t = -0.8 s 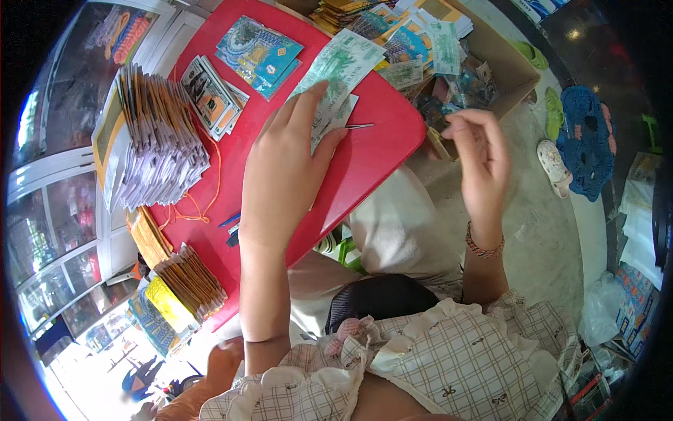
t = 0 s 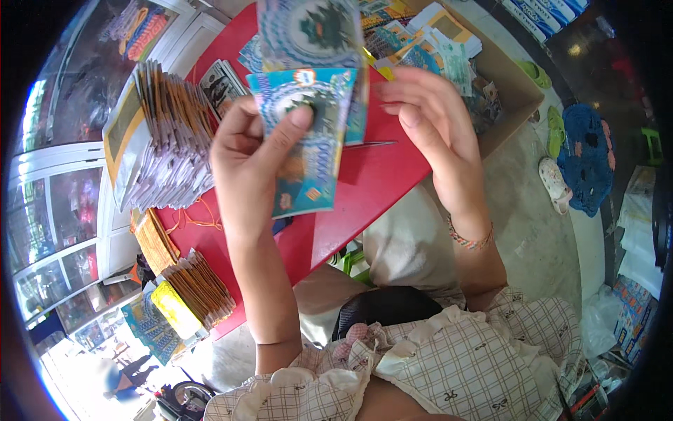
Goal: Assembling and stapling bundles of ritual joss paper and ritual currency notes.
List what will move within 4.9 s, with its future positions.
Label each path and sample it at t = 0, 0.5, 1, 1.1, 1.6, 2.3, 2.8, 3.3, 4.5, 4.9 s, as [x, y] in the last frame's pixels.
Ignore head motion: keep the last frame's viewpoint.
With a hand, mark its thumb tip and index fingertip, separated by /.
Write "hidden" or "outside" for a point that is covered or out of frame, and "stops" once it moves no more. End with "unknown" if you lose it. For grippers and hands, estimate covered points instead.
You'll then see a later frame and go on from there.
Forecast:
stack of blue ritual banknotes: [310, 121] [339, 125] [328, 123] [319, 120] [289, 145] [297, 152] [305, 157] [318, 154] [293, 125] [297, 119]
blue ritual banknote with green back: [424, 90] [424, 90] [424, 90] [424, 90] [424, 90] [435, 97] [489, 123] [509, 186] [341, 163] [358, 146]
blue ritual banknote with green back: [454, 63] [454, 63] [454, 63] [454, 63] [454, 63] [454, 63] [454, 63] [454, 63] [447, 58] [504, 70]
left hand: [301, 110]/[289, 98] [338, 135]/[335, 103] [303, 119]/[314, 103] [293, 118]/[307, 105] [255, 116]/[270, 96] [263, 122]/[305, 100] [284, 124]/[320, 104] [306, 143]/[336, 127] [309, 156]/[321, 116] [320, 151]/[325, 113]
right hand: [402, 115]/[395, 79] [376, 98]/[370, 65] [365, 105]/[363, 62] [358, 111]/[351, 73] [353, 137]/[359, 74] [429, 102]/[428, 107] [483, 104]/[479, 99] [465, 136]/[420, 119] [444, 70]/[461, 54] [509, 65]/[508, 44]

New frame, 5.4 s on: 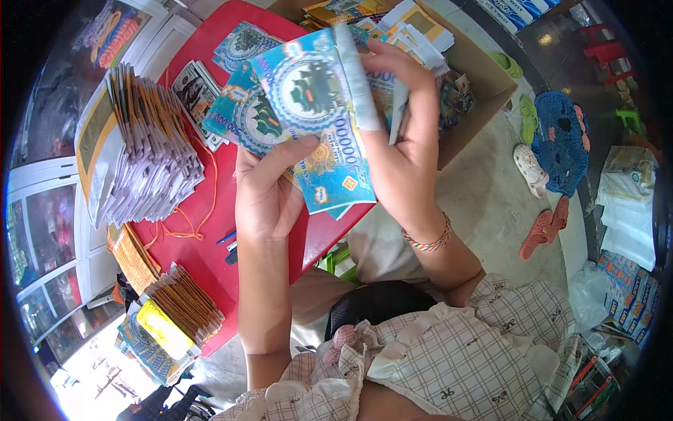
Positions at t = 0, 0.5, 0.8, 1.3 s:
stack of blue ritual banknotes: [247, 114] [266, 119] [295, 149] [243, 176]
blue ritual banknote with green back: [319, 124] [328, 163] [316, 167] hidden
blue ritual banknote with green back: [376, 86] [333, 105] [326, 96] [272, 122]
left hand: [301, 149]/[290, 102] [318, 139]/[315, 99] [248, 110]/[279, 86] [229, 125]/[233, 107]
right hand: [359, 97]/[370, 60] [363, 103]/[367, 77] [350, 102]/[371, 78] [296, 135]/[328, 80]

